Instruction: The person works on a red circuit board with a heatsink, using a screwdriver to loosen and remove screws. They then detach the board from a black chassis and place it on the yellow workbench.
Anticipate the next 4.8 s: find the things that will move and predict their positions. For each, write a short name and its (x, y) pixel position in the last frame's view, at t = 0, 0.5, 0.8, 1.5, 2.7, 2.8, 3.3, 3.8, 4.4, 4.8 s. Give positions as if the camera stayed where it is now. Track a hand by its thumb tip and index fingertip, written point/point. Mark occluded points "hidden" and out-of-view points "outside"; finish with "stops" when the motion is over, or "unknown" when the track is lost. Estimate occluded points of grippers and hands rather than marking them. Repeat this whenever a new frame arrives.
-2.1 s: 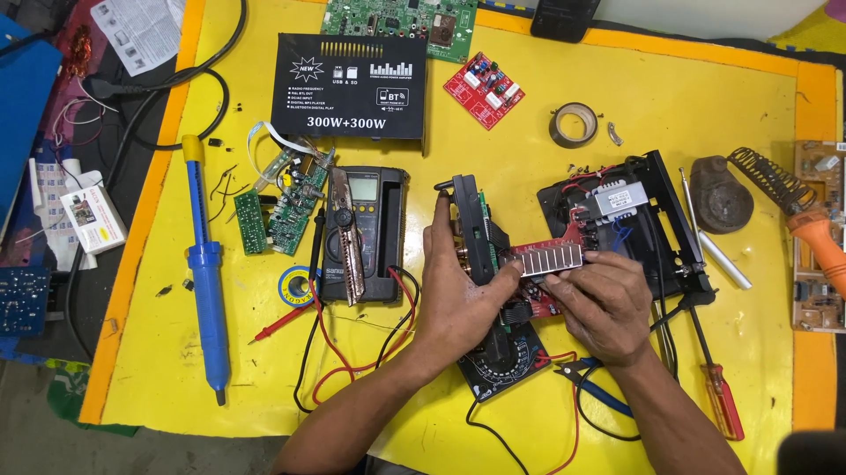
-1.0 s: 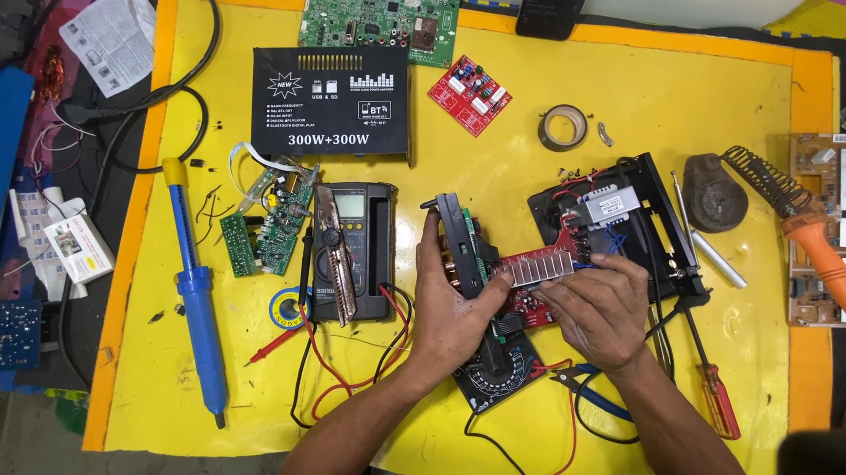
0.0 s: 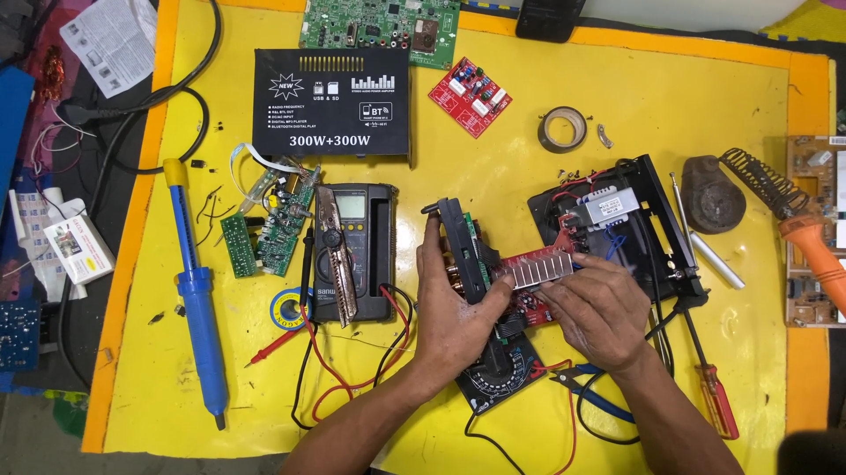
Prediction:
left hand: (506, 283)/(428, 217) (506, 282)/(428, 215) (506, 277)/(432, 212) (512, 274)/(449, 211) (507, 270)/(453, 219) (507, 269)/(454, 218) (508, 266)/(454, 214) (508, 266)/(453, 214) (512, 278)/(451, 217) (510, 277)/(443, 214)
right hand: (539, 291)/(544, 290) (546, 297)/(546, 292) (544, 301)/(547, 300) (557, 320)/(553, 315) (551, 295)/(547, 289) (550, 296)/(546, 290) (549, 295)/(545, 291) (549, 296)/(546, 293) (568, 305)/(566, 299) (553, 304)/(551, 299)

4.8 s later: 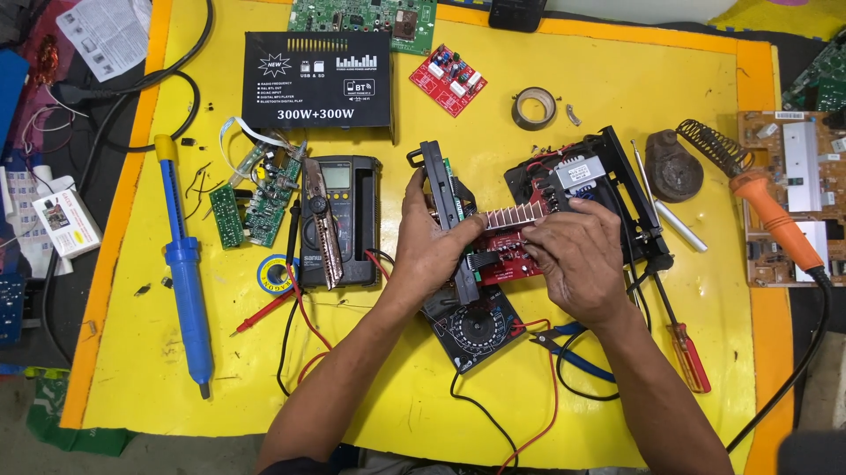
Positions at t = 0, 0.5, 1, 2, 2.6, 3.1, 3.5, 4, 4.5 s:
right hand: (526, 245)/(524, 240) (516, 253)/(516, 249) (512, 258)/(514, 254) (515, 248)/(510, 238) (515, 256)/(516, 245) (523, 270)/(516, 255) (527, 272)/(516, 256) (521, 273)/(516, 261) (513, 264)/(520, 258)

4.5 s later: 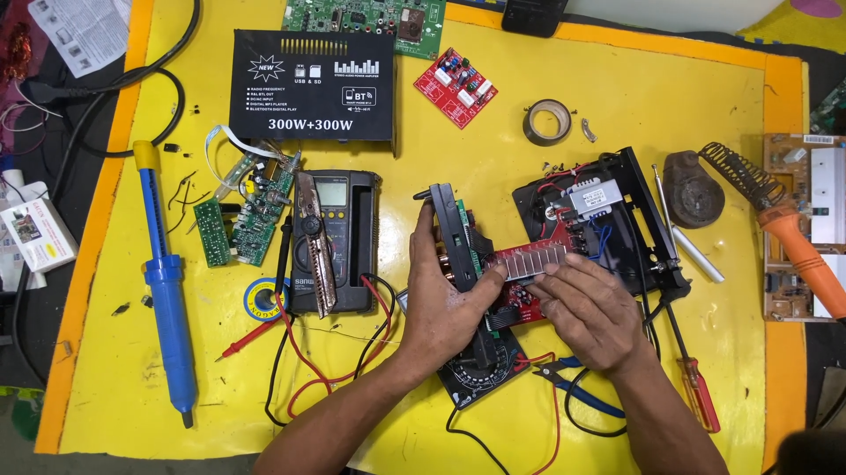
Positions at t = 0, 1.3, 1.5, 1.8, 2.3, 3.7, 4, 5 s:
left hand: (499, 271)/(422, 205) (509, 271)/(429, 205) (510, 271)/(430, 204) (508, 272)/(428, 206) (510, 274)/(431, 207) (509, 267)/(432, 205) (514, 254)/(453, 199) (503, 227)/(453, 207)
right hand: (524, 305)/(532, 301) (531, 309)/(535, 298) (534, 299)/(538, 293) (533, 301)/(537, 295) (530, 320)/(534, 304) (536, 282)/(534, 279) (530, 274)/(527, 266) (533, 259)/(535, 256)

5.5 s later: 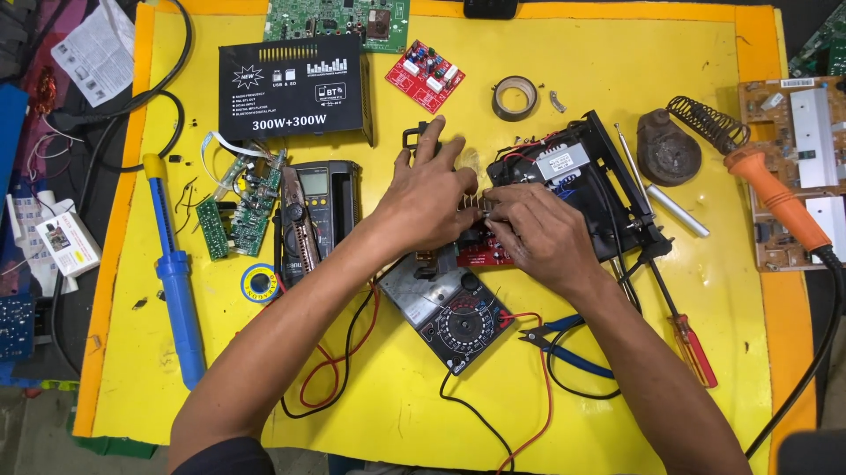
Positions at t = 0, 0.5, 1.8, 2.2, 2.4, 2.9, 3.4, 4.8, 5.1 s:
red-handled screwdriver: (678, 317) (678, 317) (678, 317) (678, 317) (678, 317) (678, 317) (678, 317) (596, 356) (554, 321)
left hand: (471, 217)/(469, 192) (467, 221)/(473, 206) (463, 226)/(472, 207) (460, 225)/(470, 207) (460, 226)/(471, 208) (460, 224)/(470, 206) (463, 222)/(474, 208) (485, 226)/(479, 202) (486, 228)/(477, 202)
right hand: (483, 219)/(489, 214) (481, 220)/(489, 214) (477, 224)/(486, 224) (476, 223)/(483, 219) (478, 224)/(483, 220) (476, 225)/(481, 220) (495, 223)/(492, 212) (625, 417)/(648, 396) (577, 382)/(603, 378)

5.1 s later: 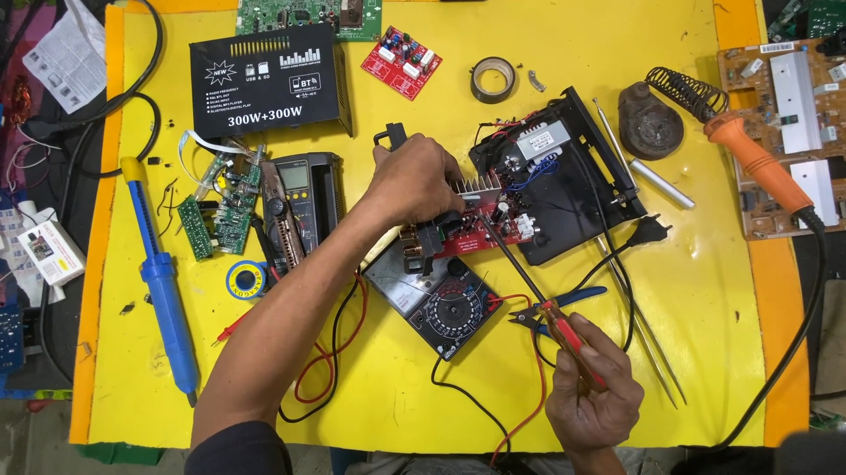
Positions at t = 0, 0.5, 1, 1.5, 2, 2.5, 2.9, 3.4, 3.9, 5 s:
red circuit board with heatsink and black front panel: (464, 215) (464, 215) (463, 214) (464, 214) (465, 212) (467, 212) (465, 211) (468, 208) (470, 209) (483, 218)
red-handled screwdriver: (542, 300) (535, 293) (535, 294) (527, 293) (524, 295) (523, 295) (521, 296) (523, 294) (527, 295) (542, 301)
left hand: (469, 210)/(460, 185) (468, 210)/(462, 184) (468, 209)/(461, 184) (469, 209)/(462, 184) (467, 209)/(461, 184) (468, 209)/(463, 184) (467, 208)/(462, 184) (469, 202)/(465, 186) (481, 188)/(469, 193) (489, 196)/(467, 201)
right hand: (567, 358)/(592, 352) (557, 349)/(581, 343) (558, 348)/(582, 343) (535, 344)/(570, 332) (534, 347)/(560, 329) (532, 339)/(545, 324) (525, 346)/(552, 324) (523, 337)/(555, 319) (525, 334)/(558, 314) (536, 336)/(561, 317)

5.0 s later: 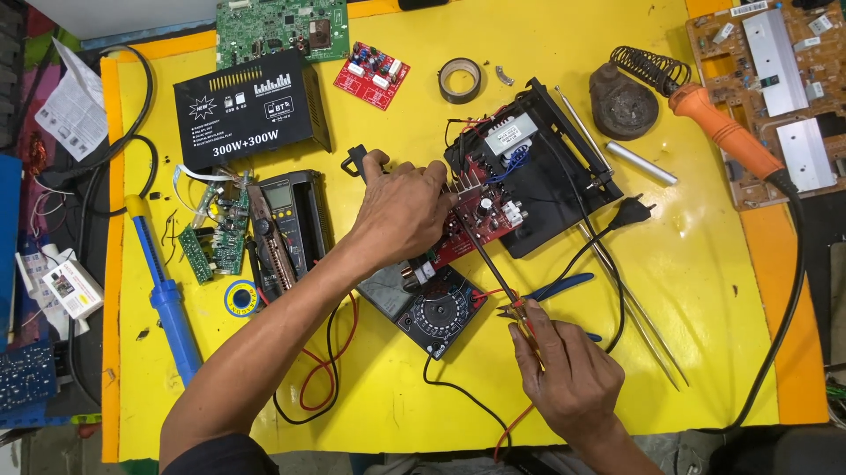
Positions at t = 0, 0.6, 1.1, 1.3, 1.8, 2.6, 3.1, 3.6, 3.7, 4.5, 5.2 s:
red circuit board with heatsink and black front panel: (452, 216) (466, 217) (470, 215) (472, 218) (473, 218) (475, 214) (478, 218) (481, 218) (481, 218) (487, 219) (489, 221)
red-handled screwdriver: (510, 293) (526, 293) (538, 288) (543, 287) (544, 288) (551, 285) (557, 288) (556, 288) (556, 288) (565, 289) (569, 289)
left hand: (454, 195)/(435, 202) (466, 196)/(444, 202) (467, 195)/(446, 202) (471, 198)/(453, 200) (468, 198)/(452, 201) (469, 197)/(453, 194) (475, 201)/(458, 201) (478, 201)/(461, 203) (478, 201)/(462, 202) (482, 206)/(467, 208) (484, 220)/(476, 182)
right hand: (511, 327)/(531, 307) (530, 335)/(545, 305) (553, 311)/(550, 296) (560, 319)/(571, 296) (558, 329)/(574, 297) (564, 327)/(591, 299) (579, 324)/(591, 302) (571, 326)/(587, 300) (560, 333)/(592, 299) (577, 314)/(578, 299) (566, 313)/(583, 287)

